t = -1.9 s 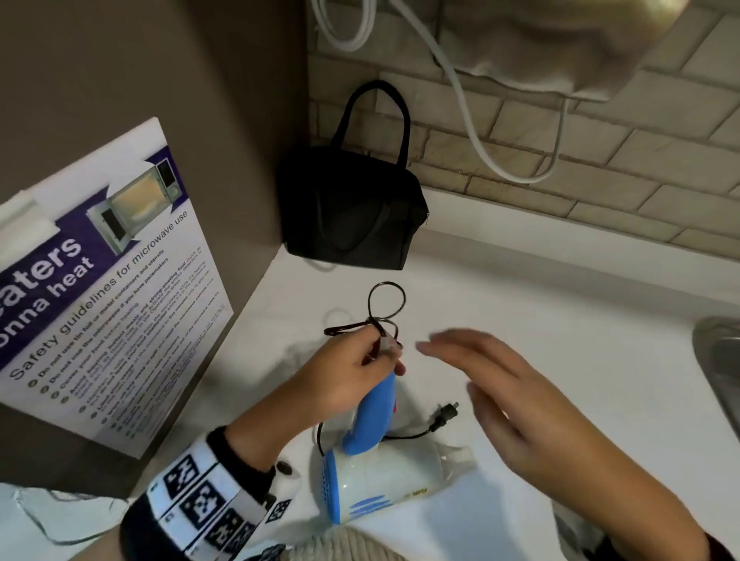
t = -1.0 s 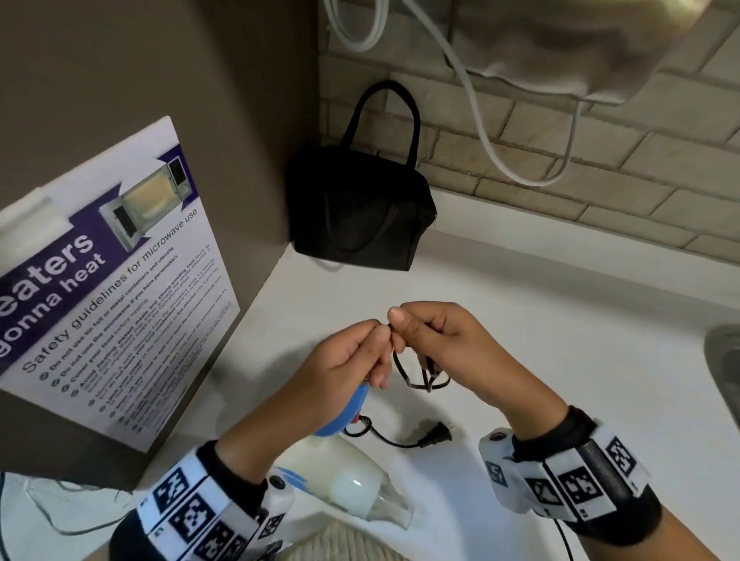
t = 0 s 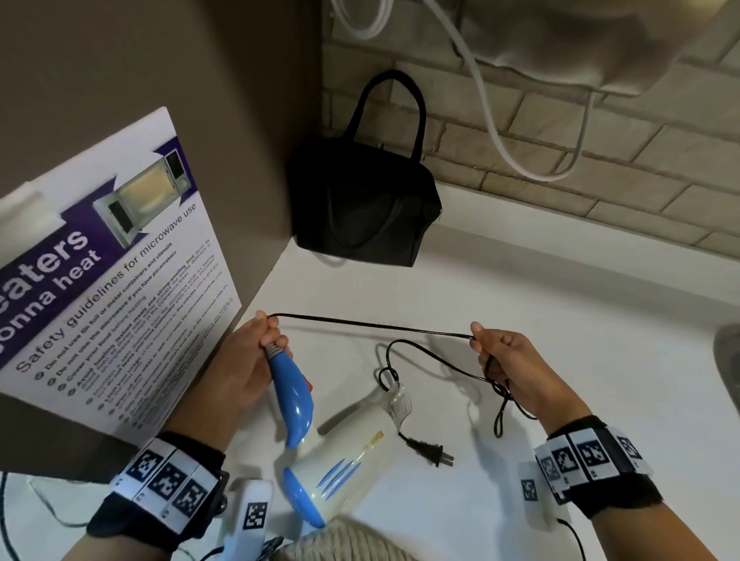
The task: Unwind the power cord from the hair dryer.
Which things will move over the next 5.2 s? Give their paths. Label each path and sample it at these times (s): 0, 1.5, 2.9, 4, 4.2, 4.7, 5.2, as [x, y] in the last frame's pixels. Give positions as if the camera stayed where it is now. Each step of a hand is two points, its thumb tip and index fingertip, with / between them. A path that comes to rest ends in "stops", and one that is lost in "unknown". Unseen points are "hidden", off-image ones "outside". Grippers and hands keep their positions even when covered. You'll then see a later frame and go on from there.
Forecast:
black power cord with plug: [462, 353] [437, 362] [409, 351] [374, 298] [376, 297] [372, 290] [363, 319]
left hand: [266, 309]/[272, 326] [356, 292]/[368, 315] [313, 304]/[326, 329] [270, 287]/[303, 302] [264, 290]/[291, 310] [224, 274]/[231, 307] [299, 282]/[336, 288]
right hand: [474, 322]/[484, 353] [424, 295]/[447, 337] [400, 336]/[405, 363] [443, 309]/[441, 336] [453, 307]/[451, 334] [512, 316]/[503, 329] [437, 305]/[423, 267]

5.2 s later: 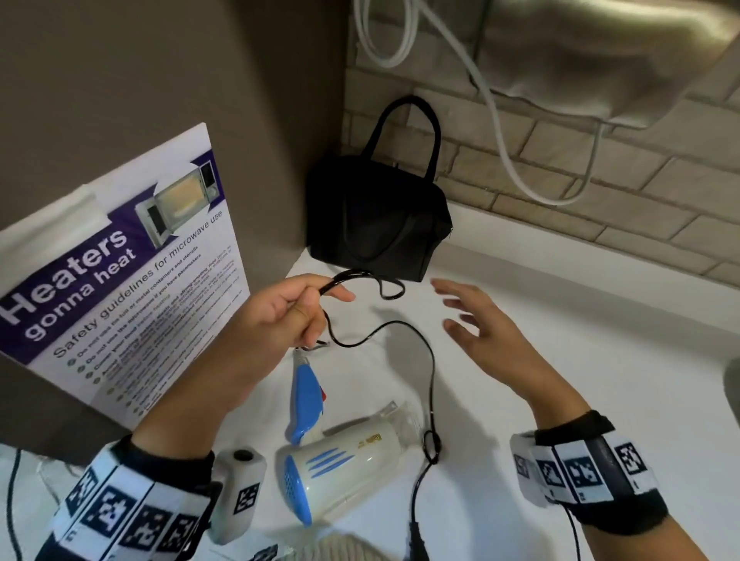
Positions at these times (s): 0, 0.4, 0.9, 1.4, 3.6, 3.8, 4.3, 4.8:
black power cord with plug: [376, 327] [366, 365] [431, 278] [404, 313] [368, 292] [380, 285] [396, 318] [404, 305]
left hand: [318, 289]/[352, 296] [330, 288]/[349, 313] [311, 281]/[329, 316] [313, 275]/[335, 304] unknown
right hand: [447, 319]/[435, 282] [363, 347]/[338, 315] [446, 278]/[441, 295] [455, 269]/[434, 252] [461, 316]/[464, 328] [458, 337]/[461, 347] [462, 332]/[476, 355] [547, 276]/[549, 290]

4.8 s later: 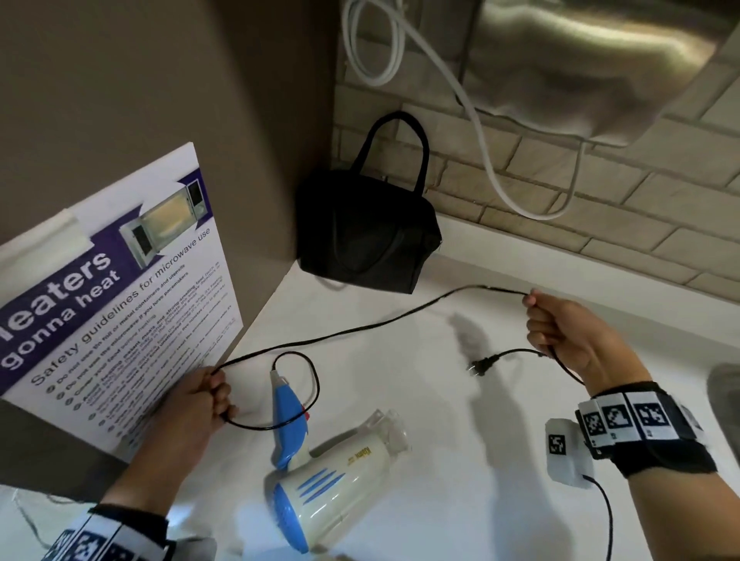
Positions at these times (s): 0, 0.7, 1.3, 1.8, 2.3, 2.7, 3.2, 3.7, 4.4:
black power cord with plug: [393, 319] [403, 305] [394, 280] [373, 262] [332, 281] [324, 305] [245, 376] [254, 370] [382, 313]
left hand: [214, 398]/[215, 386] [387, 318]/[387, 284] [355, 289]/[363, 317] [308, 259]/[317, 300] [267, 289]/[280, 323] [314, 342]/[283, 306] [366, 357]/[382, 361] [340, 343]/[369, 348] [345, 311]/[357, 321]
right hand: [534, 289]/[536, 302] [429, 298]/[419, 322] [416, 280]/[421, 311] [437, 298]/[433, 315] [460, 324]/[450, 328] [459, 316]/[466, 338] [403, 348]/[398, 367] [408, 335]/[396, 345] [416, 319]/[403, 332]

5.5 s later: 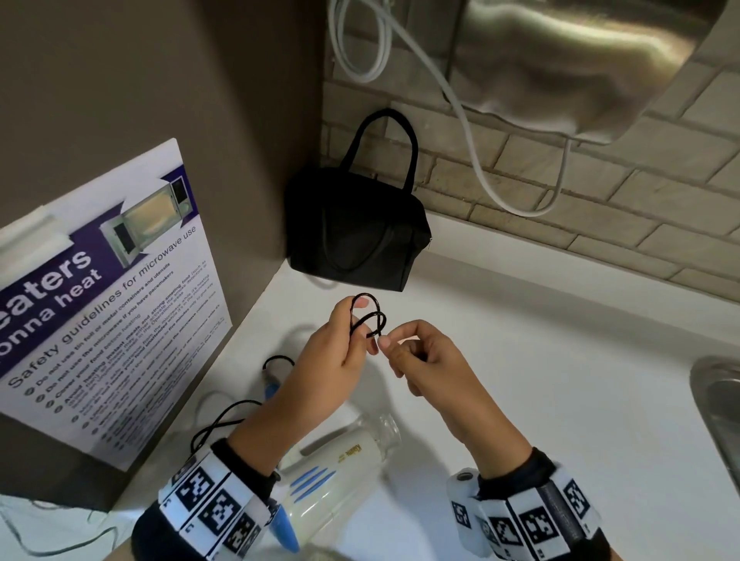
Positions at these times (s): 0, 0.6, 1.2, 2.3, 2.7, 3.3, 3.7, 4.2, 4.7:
black power cord with plug: [365, 320] [363, 319] [366, 322] [376, 330] [386, 337] [400, 349] [346, 273] [388, 294] [349, 282]
left hand: [361, 329]/[370, 305] [356, 324]/[362, 289] [361, 335]/[377, 302] [375, 348]/[392, 300] [379, 344]/[380, 336] [378, 299]/[391, 303] [291, 220]/[311, 221] [347, 283]/[373, 288] [304, 244]/[331, 269]
right hand: [384, 337]/[387, 344] [405, 342]/[396, 338] [382, 352]/[377, 351] [381, 360]/[390, 338] [390, 345]/[398, 352] [389, 296]/[367, 318] [403, 325]/[396, 353] [397, 277]/[373, 291] [439, 335]/[422, 341]

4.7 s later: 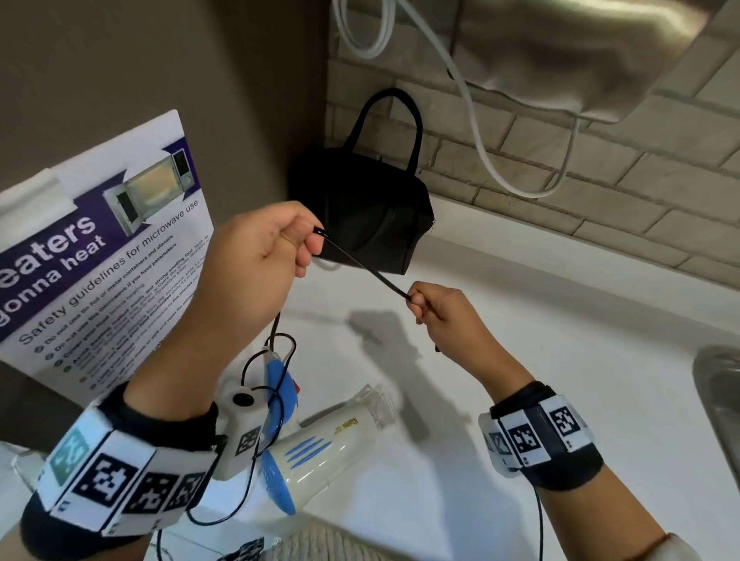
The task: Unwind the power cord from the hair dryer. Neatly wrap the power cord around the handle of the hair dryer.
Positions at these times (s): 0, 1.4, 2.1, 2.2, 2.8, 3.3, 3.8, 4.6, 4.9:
white and blue hair dryer: [309, 442] [309, 442] [296, 460] [295, 457] [321, 434] [311, 441] [299, 443] [306, 438] [302, 438]
black power cord with plug: [347, 257] [306, 331] [281, 347] [280, 348] [268, 356] [273, 323] [291, 311] [307, 299] [349, 286]
left hand: [301, 215]/[327, 239] [313, 312]/[323, 306] [267, 343]/[281, 336] [267, 343]/[282, 337] [307, 406]/[293, 435] [319, 359]/[323, 338] [355, 323]/[370, 312] [349, 313]/[376, 332] [345, 317]/[375, 305]
right hand: [437, 314]/[419, 318] [476, 367]/[476, 345] [275, 420]/[273, 388] [266, 417]/[280, 383] [302, 366]/[326, 344] [317, 345]/[329, 351] [361, 305]/[360, 310] [347, 277]/[336, 317] [360, 301]/[336, 320]

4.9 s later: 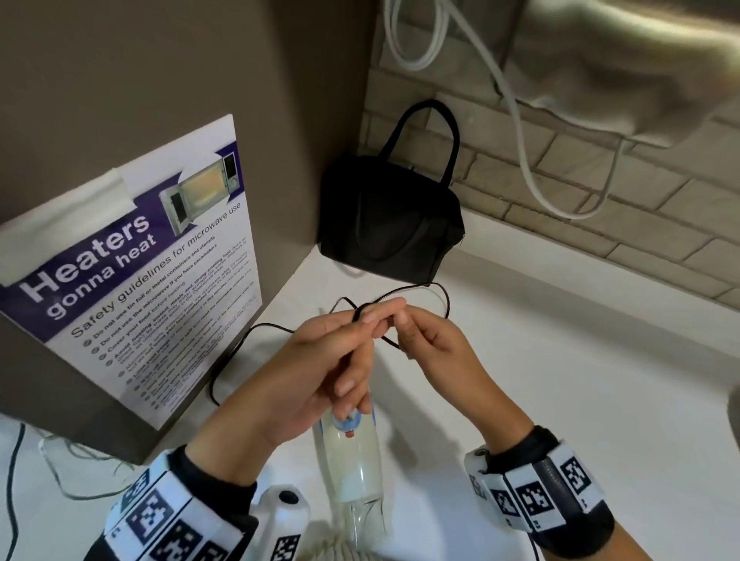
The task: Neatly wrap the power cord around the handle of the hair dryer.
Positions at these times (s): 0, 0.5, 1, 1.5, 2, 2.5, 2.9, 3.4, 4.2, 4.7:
white and blue hair dryer: [351, 457] [345, 440] [339, 387] [327, 390] [330, 389] [335, 350] [335, 345] [340, 353] [334, 366] [334, 352]
black power cord with plug: [387, 298] [408, 323] [387, 347] [462, 350] [464, 295] [349, 292] [359, 302] [454, 313] [386, 271] [338, 278]
left hand: [386, 330]/[414, 319] [360, 308]/[394, 262] [350, 245]/[361, 215] [345, 221]/[378, 228] [388, 254]/[425, 290] [374, 245]/[402, 236] [355, 210]/[365, 198] [392, 235]/[430, 260] [417, 295]/[434, 329] [369, 232]/[384, 244]
right hand: [396, 313]/[370, 331] [425, 340]/[407, 355] [406, 395]/[394, 402] [478, 314]/[461, 329] [399, 150]/[395, 172] [369, 257]/[325, 275] [388, 348]/[379, 349] [425, 212]/[410, 221] [391, 188]/[391, 198] [384, 285]/[370, 282]

